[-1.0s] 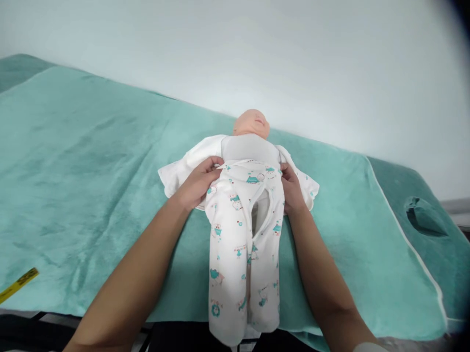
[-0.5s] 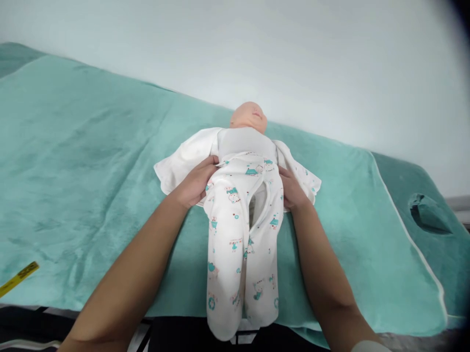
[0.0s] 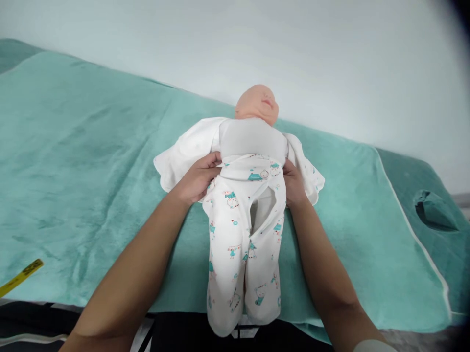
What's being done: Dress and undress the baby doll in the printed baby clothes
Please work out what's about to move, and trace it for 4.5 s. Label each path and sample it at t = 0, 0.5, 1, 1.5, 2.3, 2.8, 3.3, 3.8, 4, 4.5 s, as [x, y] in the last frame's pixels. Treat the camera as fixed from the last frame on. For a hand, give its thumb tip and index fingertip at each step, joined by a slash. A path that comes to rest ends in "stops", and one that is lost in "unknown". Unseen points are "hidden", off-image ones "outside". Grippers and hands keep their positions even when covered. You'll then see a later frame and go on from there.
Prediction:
baby doll: [256, 108] [254, 118] stops
printed baby pants: [245, 233] [241, 233] [239, 235] [238, 232] [250, 236] [282, 288] outside [259, 252] [273, 245] [273, 251]
left hand: [229, 172]/[230, 164] [223, 161]/[224, 158] [226, 139]/[225, 146] [226, 145]/[228, 149] [222, 163]/[231, 154] [242, 317]/[249, 301] outside [215, 207]/[220, 208] [235, 202]/[235, 205] [235, 204]/[237, 202]
right hand: [271, 168]/[268, 161] [276, 170]/[277, 164] [274, 169]/[276, 172] [277, 143]/[279, 152] [280, 166]/[278, 160] [257, 310]/[255, 296] unknown

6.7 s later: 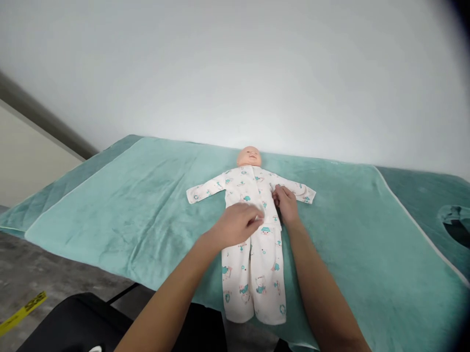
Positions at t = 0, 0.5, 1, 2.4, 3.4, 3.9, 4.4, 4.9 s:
left hand: [260, 217]/[258, 222] [250, 166]/[249, 168] [243, 160]/[243, 161] [248, 163]/[248, 166] [251, 169]/[254, 170] [249, 167]/[252, 169] [248, 168]/[252, 163] [248, 168]/[249, 164]
right hand: [275, 185]/[275, 196] [269, 189]/[269, 186] [252, 171]/[255, 176] [250, 167]/[251, 167] [255, 170]/[255, 169] [254, 170]/[254, 166] [255, 168]/[255, 167] [252, 172]/[254, 167]

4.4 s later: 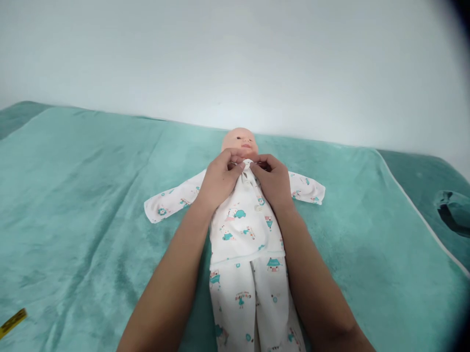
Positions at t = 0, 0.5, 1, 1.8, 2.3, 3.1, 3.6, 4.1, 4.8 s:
left hand: [244, 165]/[248, 156] [244, 165]/[245, 159] [247, 167]/[249, 163] [244, 162]/[246, 164] [247, 187]/[246, 187] [248, 189]/[246, 189] [245, 184]/[240, 187] stops
right hand: [253, 165]/[252, 162] [250, 171]/[251, 163] [251, 166]/[252, 166] [248, 174]/[257, 179] [249, 177]/[255, 190] [258, 184]/[260, 188] [251, 177]/[252, 179] [246, 181]/[249, 180] [249, 186]/[245, 180]

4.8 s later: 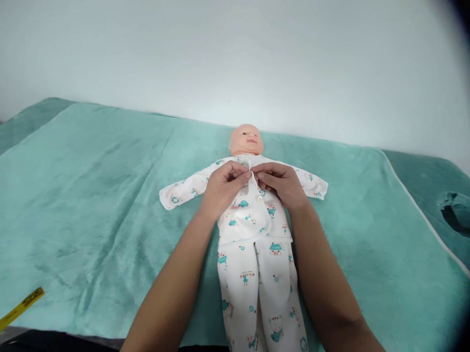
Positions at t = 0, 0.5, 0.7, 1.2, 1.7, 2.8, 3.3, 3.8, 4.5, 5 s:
printed baby shirt: [253, 200] [253, 200] [252, 200] [252, 200] [252, 200] [251, 202] [252, 204] [255, 202] [262, 202] [259, 201]
left hand: [253, 174]/[248, 176] [253, 179]/[251, 175] [249, 178]/[251, 175] [244, 181]/[246, 174] [247, 177]/[247, 169] [253, 202]/[251, 202] [261, 207]/[254, 204] [269, 204]/[259, 202] [267, 199]/[258, 207] [265, 200]/[257, 207]
right hand: [256, 177]/[252, 172] [251, 181]/[254, 172] [251, 181]/[252, 172] [252, 181]/[251, 171] [252, 175]/[251, 170] [261, 204]/[264, 203] [269, 200]/[273, 205] [272, 189]/[274, 198] [268, 209]/[268, 205] [263, 208]/[266, 206]

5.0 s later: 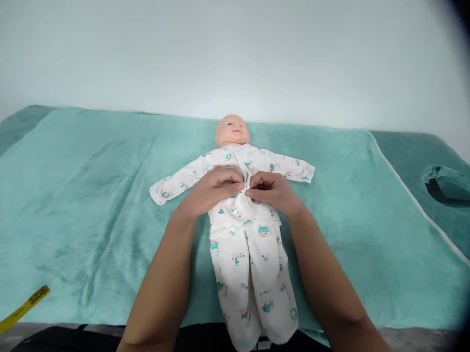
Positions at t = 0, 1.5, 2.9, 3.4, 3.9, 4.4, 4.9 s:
printed baby pants: [251, 277] [251, 277] [251, 277] [251, 277] [251, 277] [257, 276] [253, 262]
left hand: [246, 185]/[240, 193] [242, 188]/[241, 196] [207, 170]/[213, 159] [153, 195]/[155, 193] [224, 226]/[218, 203] [251, 249]/[260, 242] [255, 341]/[255, 312]

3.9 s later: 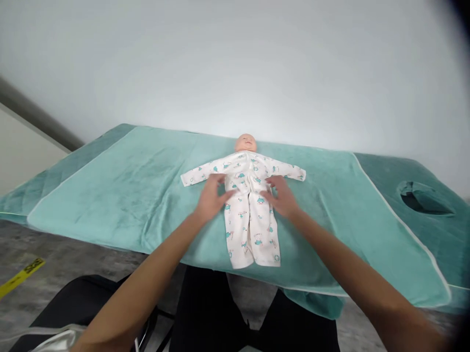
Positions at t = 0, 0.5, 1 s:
left hand: [235, 193]/[232, 179] [250, 206]/[256, 206] [247, 271]/[249, 246]
right hand: [260, 191]/[263, 184] [263, 193]/[255, 191] [260, 264]/[256, 248]

